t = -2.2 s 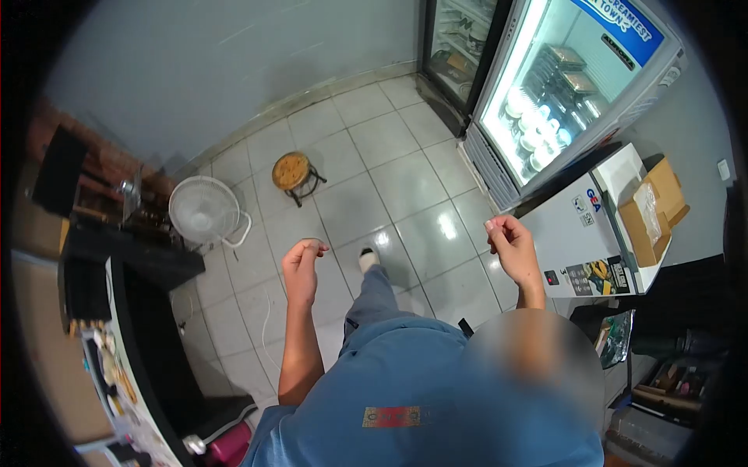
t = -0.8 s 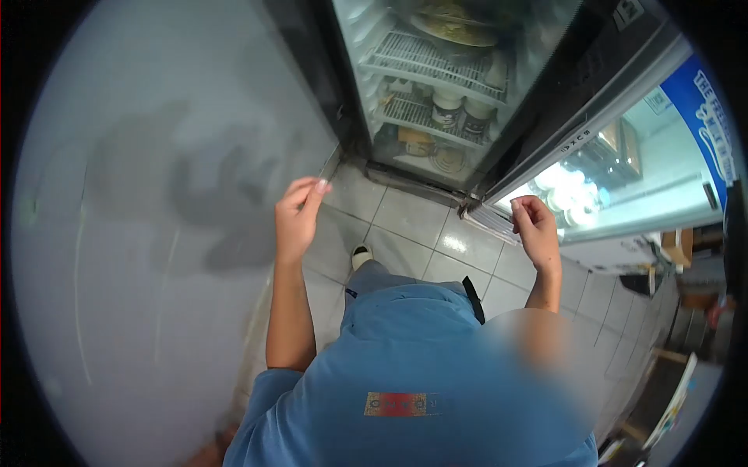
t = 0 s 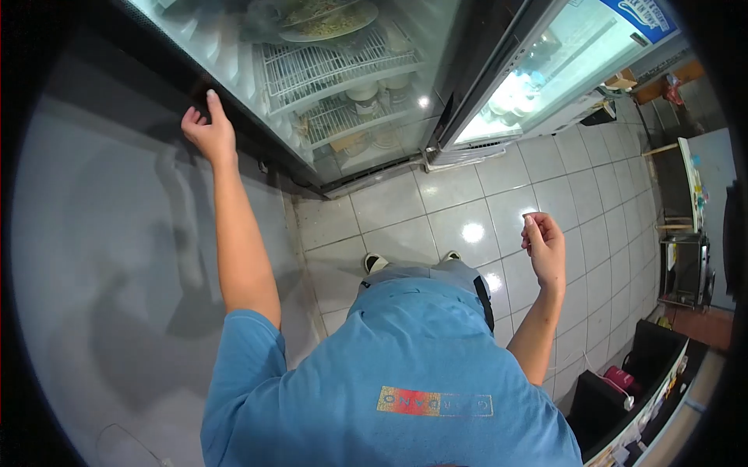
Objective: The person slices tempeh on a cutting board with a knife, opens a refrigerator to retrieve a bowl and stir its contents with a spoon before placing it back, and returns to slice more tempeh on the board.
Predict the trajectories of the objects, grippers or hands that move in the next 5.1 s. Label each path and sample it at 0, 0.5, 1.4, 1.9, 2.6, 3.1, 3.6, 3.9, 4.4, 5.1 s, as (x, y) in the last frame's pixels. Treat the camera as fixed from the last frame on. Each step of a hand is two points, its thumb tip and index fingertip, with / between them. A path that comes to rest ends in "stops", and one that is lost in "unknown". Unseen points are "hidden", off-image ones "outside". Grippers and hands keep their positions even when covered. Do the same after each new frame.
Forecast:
black-framed glass refrigerator door: (327, 70) (325, 64) (375, 121) (544, 113) (564, 129) (513, 162) stops
square black bowl of creamy mixture: hidden hidden hidden (355, 146) (355, 146) (355, 146) (357, 146) (362, 146) (379, 181) (363, 294)
metal spoon: hidden hidden hidden (371, 140) (371, 140) (371, 140) (368, 141) (376, 145) (397, 178) (381, 277)
left hand: (215, 93)/(200, 105) (204, 86)/(196, 98) (295, 312)/(289, 297) (267, 334)/(266, 319) (255, 303)/(257, 296) (291, 248)/(292, 246) (305, 268)/(306, 268) (303, 263)/(303, 262) (295, 264)/(294, 260) (326, 282)/(341, 266)
right hand: (528, 217)/(524, 219) (557, 245)/(553, 246) (535, 289)/(529, 279) (572, 290)/(568, 259) (480, 255)/(500, 253) (375, 169)/(383, 170) (359, 148)/(357, 152) (367, 153)/(364, 155) (397, 190)/(397, 192) (398, 295)/(398, 295)

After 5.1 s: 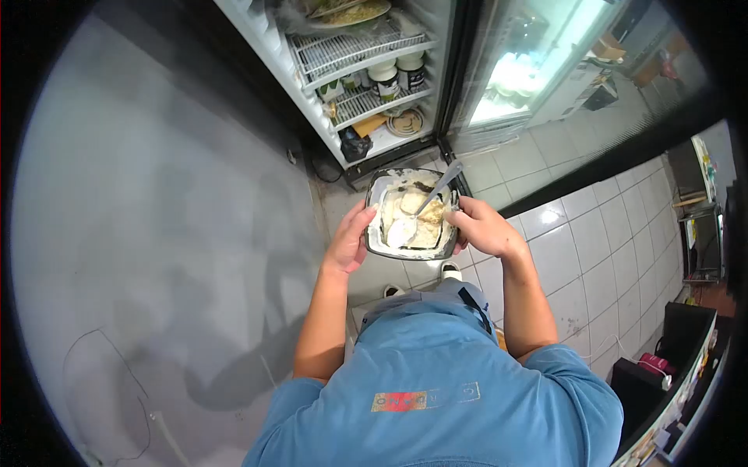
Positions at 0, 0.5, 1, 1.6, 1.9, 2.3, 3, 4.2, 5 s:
black-framed glass refrigerator door: (567, 88) (567, 88) (584, 90) (598, 52) (572, 31) (532, 24) (518, 37) outside outside
square black bowl of creamy mixture: (411, 214) (408, 203) (399, 208) (414, 201) (428, 202) (420, 206) (414, 205) (403, 196) (404, 191)
metal spoon: (428, 200) (419, 186) (409, 188) (421, 178) (440, 175) (424, 178) (407, 177) (397, 129) (374, 128)
left hand: (369, 206)/(384, 197) (366, 205)/(380, 189) (359, 219)/(369, 202) (373, 231)/(373, 205) (395, 237)/(382, 212) (394, 242)/(375, 219) (399, 251)/(374, 238) (409, 241)/(386, 251) (423, 231)/(399, 257)
right hand: (449, 213)/(448, 221) (595, 186)/(611, 184) (608, 191)/(599, 182) (566, 158)/(581, 144) (544, 111)/(560, 109) (453, 59)/(468, 61) (407, 30)/(413, 28) (373, 92)/(377, 111) (356, 127)/(351, 137)

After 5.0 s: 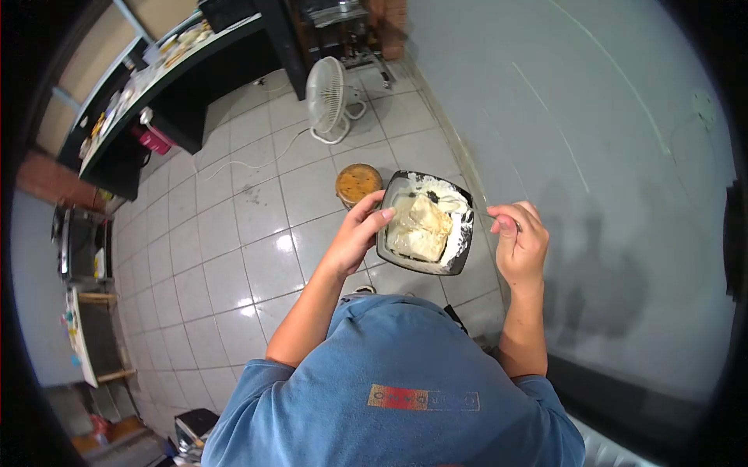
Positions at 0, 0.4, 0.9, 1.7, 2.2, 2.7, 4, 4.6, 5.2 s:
square black bowl of creamy mixture: (425, 223) (416, 226) (416, 225) (415, 223) (416, 219) (409, 218) (408, 217) (409, 211) (412, 209)
metal spoon: (480, 214) (463, 195) (465, 188) (459, 227) (458, 203) (463, 224) (459, 196) stops
left hand: (387, 210)/(389, 193) (383, 224)/(375, 208) (379, 227)/(372, 209) (373, 222)/(374, 204) (377, 216)/(377, 199) (371, 217)/(371, 199) (373, 213)/(373, 195) (375, 205)/(376, 193) (377, 206)/(376, 193)
right hand: (495, 210)/(492, 209) (492, 171)/(477, 185) (492, 159)/(476, 178) (457, 257)/(464, 240) (489, 187)/(470, 200) (493, 236)/(479, 224) (482, 205)/(476, 201) (471, 181)/(466, 192) (495, 184)/(476, 196)

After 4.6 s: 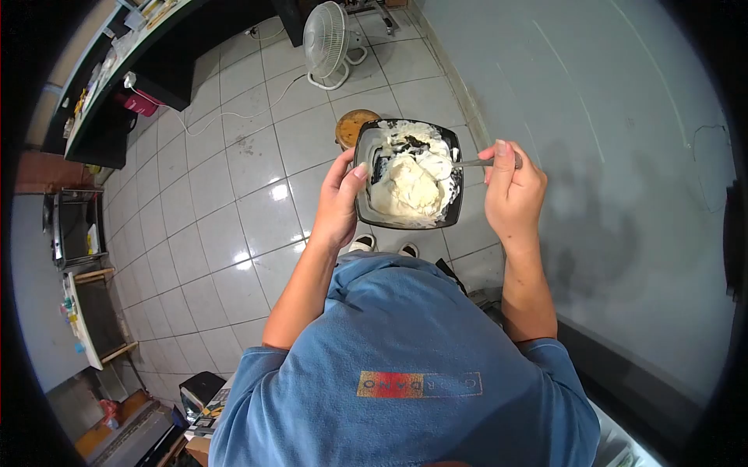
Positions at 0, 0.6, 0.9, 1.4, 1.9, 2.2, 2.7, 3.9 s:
metal spoon: (470, 163) (475, 162) (476, 175) (476, 179) (473, 170) (471, 158) (476, 167) (470, 194)
right hand: (493, 144)/(485, 157) (522, 150)/(495, 161) (525, 178)/(504, 173) (518, 188)/(499, 179) (496, 181)/(492, 173) (472, 180)/(483, 165) (488, 149)/(485, 160) (468, 224)/(480, 203)

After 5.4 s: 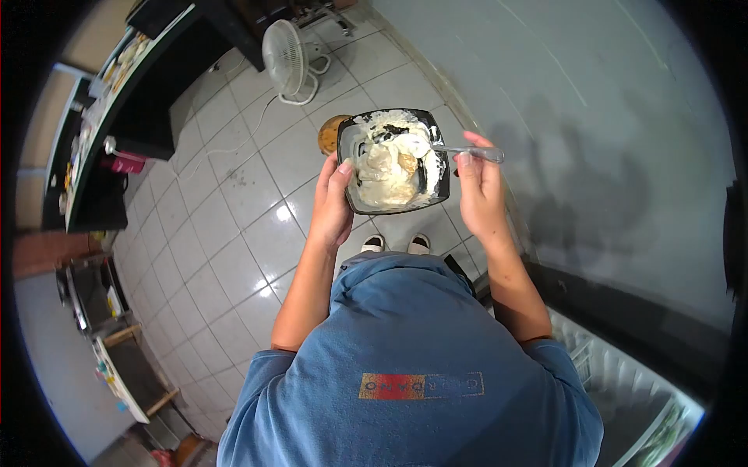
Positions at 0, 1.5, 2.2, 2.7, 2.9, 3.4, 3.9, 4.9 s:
black-framed glass refrigerator door: (619, 391) (425, 422) (431, 452) (418, 456) (412, 437) (374, 452) (377, 453) (340, 383)
square black bowl of creamy mixture: (393, 161) (367, 190) (341, 176) (337, 178) (321, 177) (319, 157) (317, 146) (383, 154)
metal spoon: (453, 149) (456, 234) (418, 243) (440, 249) (432, 250) (421, 244) (413, 245) (392, 224)
left hand: (346, 165)/(351, 148) (369, 129)/(401, 142) (377, 125)/(409, 144) (375, 124)/(407, 145) (368, 127)/(399, 143) (382, 126)/(411, 144) (386, 123)/(415, 144) (418, 150)/(438, 162)
right hand: (462, 155)/(463, 137) (520, 350)/(555, 364) (503, 406)/(510, 407) (370, 318)/(380, 320) (300, 293)/(289, 293) (283, 305)/(272, 340) (266, 330)/(255, 343) (373, 211)/(384, 200)

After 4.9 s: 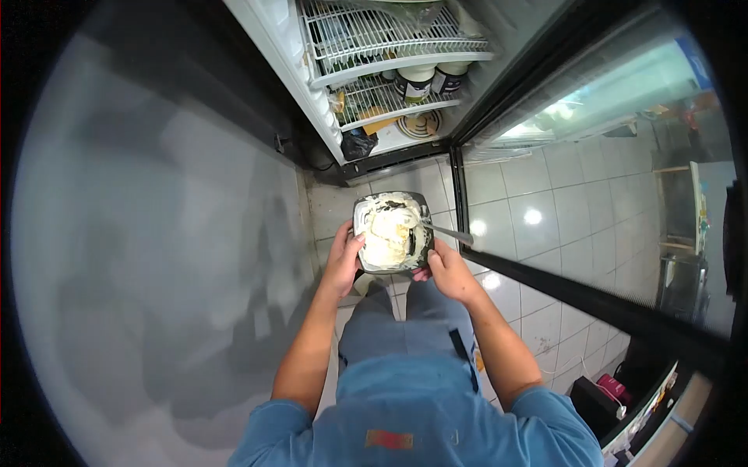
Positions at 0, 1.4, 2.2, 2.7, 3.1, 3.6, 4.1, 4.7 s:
black-framed glass refrigerator door: (590, 193) (590, 193) (590, 193) (590, 193) (703, 215) (602, 27) outside outside
square black bowl of creamy mixture: (393, 232) (387, 140) stops
metal spoon: (435, 228) (407, 134) (405, 148) hidden hidden hidden hidden hidden
left hand: (360, 234)/(360, 219) (326, 286)/(332, 284) (298, 297)/(304, 286) (243, 335)/(254, 315) (217, 339)/(232, 314) (200, 374)/(210, 350) (182, 320)/(198, 249) (406, 213)/(412, 224)
right hand: (431, 250)/(417, 247) (401, 140)/(402, 143) (456, 226)/(453, 228) unknown

